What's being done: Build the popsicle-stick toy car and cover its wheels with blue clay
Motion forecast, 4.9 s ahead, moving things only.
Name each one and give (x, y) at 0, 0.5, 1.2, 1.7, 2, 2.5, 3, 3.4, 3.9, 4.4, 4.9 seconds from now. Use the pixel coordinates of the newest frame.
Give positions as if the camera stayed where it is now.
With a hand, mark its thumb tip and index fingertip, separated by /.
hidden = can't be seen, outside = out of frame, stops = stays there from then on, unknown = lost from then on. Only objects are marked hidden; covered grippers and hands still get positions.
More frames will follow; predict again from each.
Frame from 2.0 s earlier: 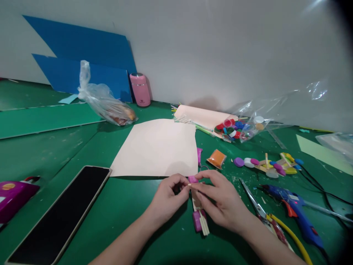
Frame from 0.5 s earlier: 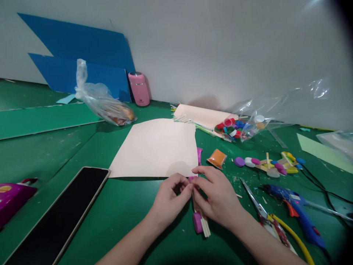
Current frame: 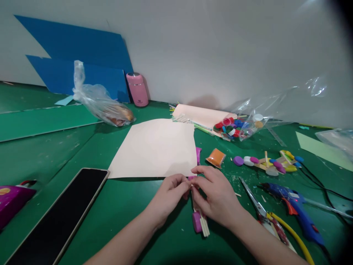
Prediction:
left hand: (192, 183)/(190, 192) (192, 182)/(191, 188) (191, 185)/(190, 188) (193, 184)/(192, 189) (190, 181)/(191, 185) (192, 184)/(191, 190) (192, 184)/(192, 190) (194, 184)/(194, 188) (189, 179)/(192, 184) (190, 187)/(194, 186) (190, 190)/(193, 187)
right hand: (195, 187)/(190, 186) (195, 187)/(189, 181) (194, 182)/(192, 187) (195, 182)/(193, 187) (195, 181)/(193, 187) (194, 182)/(194, 187) (197, 178)/(192, 184) (197, 179)/(192, 185) (197, 178)/(191, 183) (206, 174)/(198, 177) (212, 180)/(204, 182)

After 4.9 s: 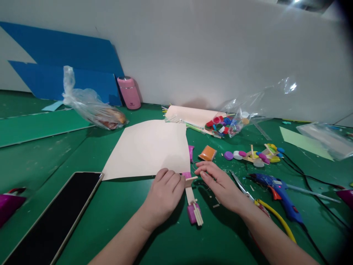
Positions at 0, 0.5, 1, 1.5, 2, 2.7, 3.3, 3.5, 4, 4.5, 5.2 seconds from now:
popsicle-stick toy car with pink wheels: (191, 197) (191, 197) (191, 200) (190, 201) (191, 200) (193, 200) (195, 192) (196, 192) (197, 204) (206, 211) (201, 206)
left hand: (183, 184)/(186, 182) (183, 183)/(186, 179) (183, 184)/(184, 190) (182, 186)/(186, 189) (174, 179)/(180, 179) (191, 201)/(190, 188) (200, 196)/(199, 185) (203, 201)/(202, 189) (203, 212)/(204, 200) (205, 220)/(214, 211) (201, 212)/(212, 206)
right hand: (201, 173)/(195, 176) (204, 176)/(198, 176) (194, 182)/(188, 177) (195, 184)/(189, 178) (208, 181)/(209, 190) (195, 188)/(185, 184) (204, 201)/(200, 181) (206, 212)/(210, 183) (226, 219)/(228, 192) unknown

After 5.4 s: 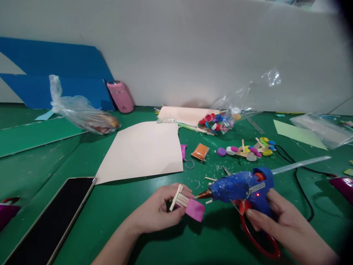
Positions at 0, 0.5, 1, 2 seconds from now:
popsicle-stick toy car with pink wheels: (187, 203) (189, 214) (199, 228) (205, 216)
blue hot glue gun: (251, 191) (240, 187) (241, 186) (261, 178)
left hand: (187, 211)/(196, 205) (185, 224)/(196, 210) (186, 214)/(195, 214) (203, 218)/(205, 221)
right hand: (245, 206)/(242, 198) (238, 205)/(228, 191) (240, 207)/(234, 200) (263, 199)/(263, 205)

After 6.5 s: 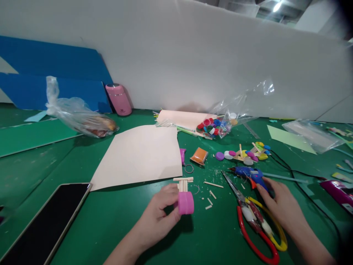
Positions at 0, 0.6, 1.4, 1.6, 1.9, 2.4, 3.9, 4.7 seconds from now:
popsicle-stick toy car with pink wheels: (185, 196) (184, 206) (184, 206) (185, 205) (186, 206) (189, 205) (190, 208) (185, 204)
left hand: (187, 209)/(196, 205) (186, 224)/(196, 213) (190, 225)/(199, 217) (190, 225)/(200, 218) (192, 222)/(202, 219) (195, 217)/(203, 220) (197, 219)/(208, 214) (192, 220)/(202, 215)
right hand: (258, 185)/(260, 178) (199, 191)/(195, 188) (197, 191)/(194, 191) (196, 191)/(193, 191) (195, 190)/(193, 192) (194, 192)/(194, 179) (196, 191)/(193, 188) (198, 190)/(193, 188)

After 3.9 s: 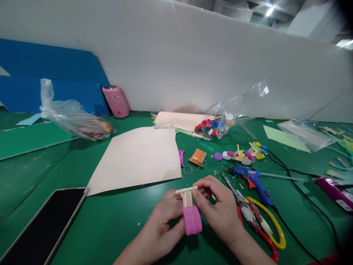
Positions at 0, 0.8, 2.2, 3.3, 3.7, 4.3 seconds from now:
popsicle-stick toy car with pink wheels: (190, 210) (185, 206) (191, 211) (174, 202) (175, 206) (180, 212)
left hand: (197, 221)/(208, 215) (192, 223)/(202, 216) (192, 219)/(205, 219) (176, 213)/(180, 198) (163, 218)/(162, 201) (157, 227)/(156, 214)
right hand: (196, 192)/(193, 189) (197, 191)/(193, 190) (197, 193)/(194, 192) (209, 203)/(212, 211) (190, 206)/(185, 194) (198, 212)/(189, 202)

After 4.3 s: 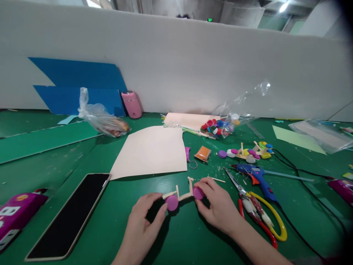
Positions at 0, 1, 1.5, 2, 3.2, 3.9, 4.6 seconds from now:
popsicle-stick toy car with pink wheels: (184, 196) (180, 200) (180, 201) (182, 188) (183, 189) (178, 190) (176, 180)
left hand: (165, 205)/(164, 196) (178, 197)/(171, 184) (164, 196)/(167, 181) (166, 196)/(168, 182) (205, 231)/(202, 243) (169, 201)/(169, 183) (175, 184)/(174, 181)
right hand: (200, 198)/(192, 188) (183, 183)/(168, 173) (192, 226)/(195, 197) (199, 195)/(196, 175) (242, 224)/(239, 202) (190, 212)/(180, 205) (184, 221)/(190, 187)

